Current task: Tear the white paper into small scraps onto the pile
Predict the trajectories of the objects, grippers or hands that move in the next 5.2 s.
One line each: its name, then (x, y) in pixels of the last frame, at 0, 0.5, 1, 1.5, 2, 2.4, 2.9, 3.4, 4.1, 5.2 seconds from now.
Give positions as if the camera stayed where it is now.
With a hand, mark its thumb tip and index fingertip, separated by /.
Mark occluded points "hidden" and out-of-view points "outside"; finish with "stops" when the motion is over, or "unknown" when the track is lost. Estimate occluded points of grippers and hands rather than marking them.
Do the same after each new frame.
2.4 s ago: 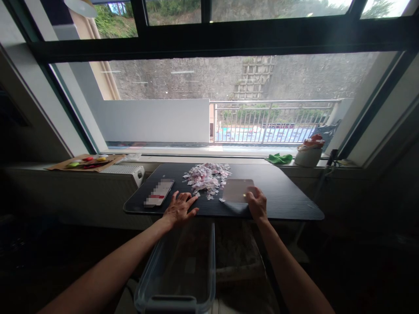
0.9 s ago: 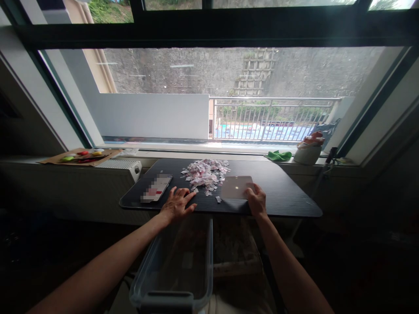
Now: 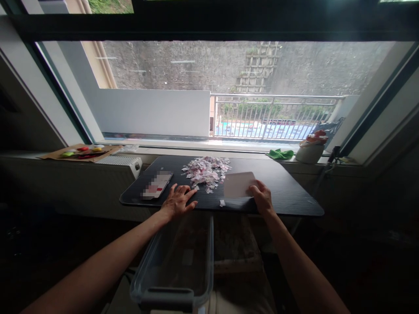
flat pale plastic scraper card: (239, 185) (234, 190) (235, 190) (227, 179) (223, 181) (226, 183) (220, 184) (220, 184) (223, 188) (236, 193)
small white paper scrap: hidden hidden hidden (209, 191) (208, 196) (208, 195) (204, 198) (203, 199) (210, 205) hidden
right hand: (250, 186)/(248, 182) (246, 189)/(242, 184) (247, 189)/(243, 183) (236, 181)/(235, 177) (235, 184)/(233, 180) (236, 184)/(234, 180) (229, 185)/(228, 182) (229, 185)/(228, 181) (233, 189)/(232, 184) (246, 192)/(244, 189)

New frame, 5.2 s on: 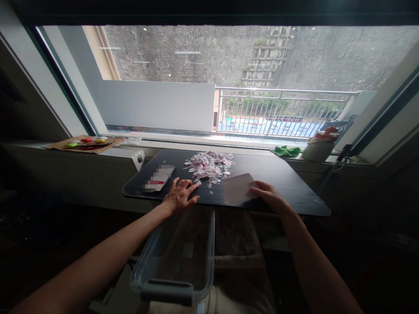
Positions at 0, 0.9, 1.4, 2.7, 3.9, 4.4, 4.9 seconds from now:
flat pale plastic scraper card: (239, 189) (226, 186) (219, 190) (216, 190) (227, 179) (224, 177) (221, 179)
right hand: (249, 188)/(247, 185) (235, 191)/(236, 188) (230, 194)/(230, 191) (226, 192)/(226, 189) (235, 182)/(237, 180) (232, 181)/(233, 179) (230, 183)/(230, 179)

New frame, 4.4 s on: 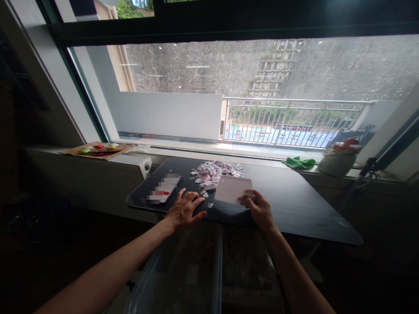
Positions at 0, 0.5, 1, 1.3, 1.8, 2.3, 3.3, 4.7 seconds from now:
flat pale plastic scraper card: (233, 190) (230, 193) (261, 194) (253, 197) (253, 204) (252, 200) (224, 190) (222, 192)
left hand: (206, 213)/(205, 201) (206, 213)/(205, 201) (206, 213)/(205, 201) (205, 213)/(205, 201) (205, 213)/(205, 201) (205, 213)/(205, 199) (194, 192)/(194, 190) (195, 193)/(194, 193)
right hand: (242, 195)/(243, 193) (240, 197)/(240, 193) (273, 200)/(270, 197) (264, 199)/(262, 195) (265, 202)/(263, 199) (264, 201)/(261, 197) (233, 195)/(233, 192) (233, 196)/(232, 192)

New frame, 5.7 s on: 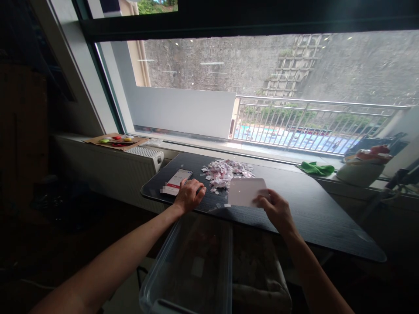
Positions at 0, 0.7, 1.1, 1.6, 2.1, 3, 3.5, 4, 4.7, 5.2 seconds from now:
flat pale plastic scraper card: (247, 192) (243, 188) (252, 198) (261, 200) (256, 201) (256, 205) (236, 197) (232, 199) (233, 198) (234, 188)
small white paper scrap: (227, 205) (227, 205) (232, 210) (240, 213) (240, 216) hidden hidden hidden hidden hidden
right hand: (260, 197)/(257, 193) (251, 193)/(251, 190) (264, 204)/(264, 200) (272, 203)/(271, 201) (266, 204)/(265, 202) (272, 207)/(269, 203) (248, 201)/(247, 199) (243, 201)/(243, 198) (245, 200)/(244, 198) (244, 192)/(244, 191)

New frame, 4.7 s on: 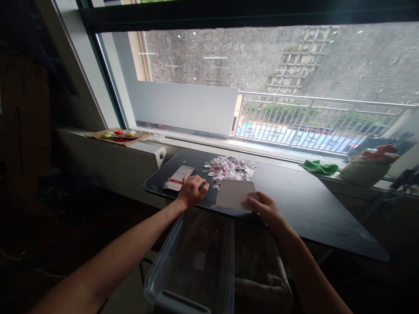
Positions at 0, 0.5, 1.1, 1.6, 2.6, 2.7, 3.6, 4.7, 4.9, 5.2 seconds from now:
flat pale plastic scraper card: (236, 194) (237, 184) (238, 184) (235, 186) (263, 197) (271, 199) (261, 201) (236, 188) (234, 185) (227, 191)
small white paper scrap: hidden hidden (215, 195) (214, 198) (240, 209) (240, 209) (245, 215) hidden hidden hidden
right hand: (247, 197)/(247, 195) (247, 189)/(247, 187) (248, 188)/(247, 187) (245, 190)/(245, 188) (276, 201)/(273, 199) (286, 204)/(282, 200) (273, 204)/(271, 199) (246, 194)/(245, 190) (244, 190)/(243, 188) (238, 194)/(237, 191)

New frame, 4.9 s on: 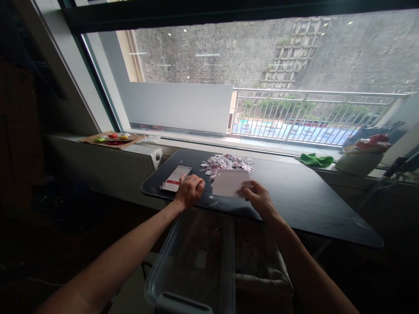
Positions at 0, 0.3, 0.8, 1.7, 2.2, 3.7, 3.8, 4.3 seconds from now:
flat pale plastic scraper card: (231, 183) (225, 189) (231, 183) (235, 177) (236, 180) (259, 193) (267, 191) (262, 193)
small white paper scrap: hidden hidden hidden hidden (217, 192) (239, 204) (245, 203) (243, 204)
right hand: (241, 187)/(241, 185) (236, 191)/(235, 188) (240, 187)/(240, 184) (242, 183)/(242, 181) (247, 185)/(246, 183) (272, 196)/(269, 193) (280, 195)/(277, 192) (277, 196)/(272, 193)

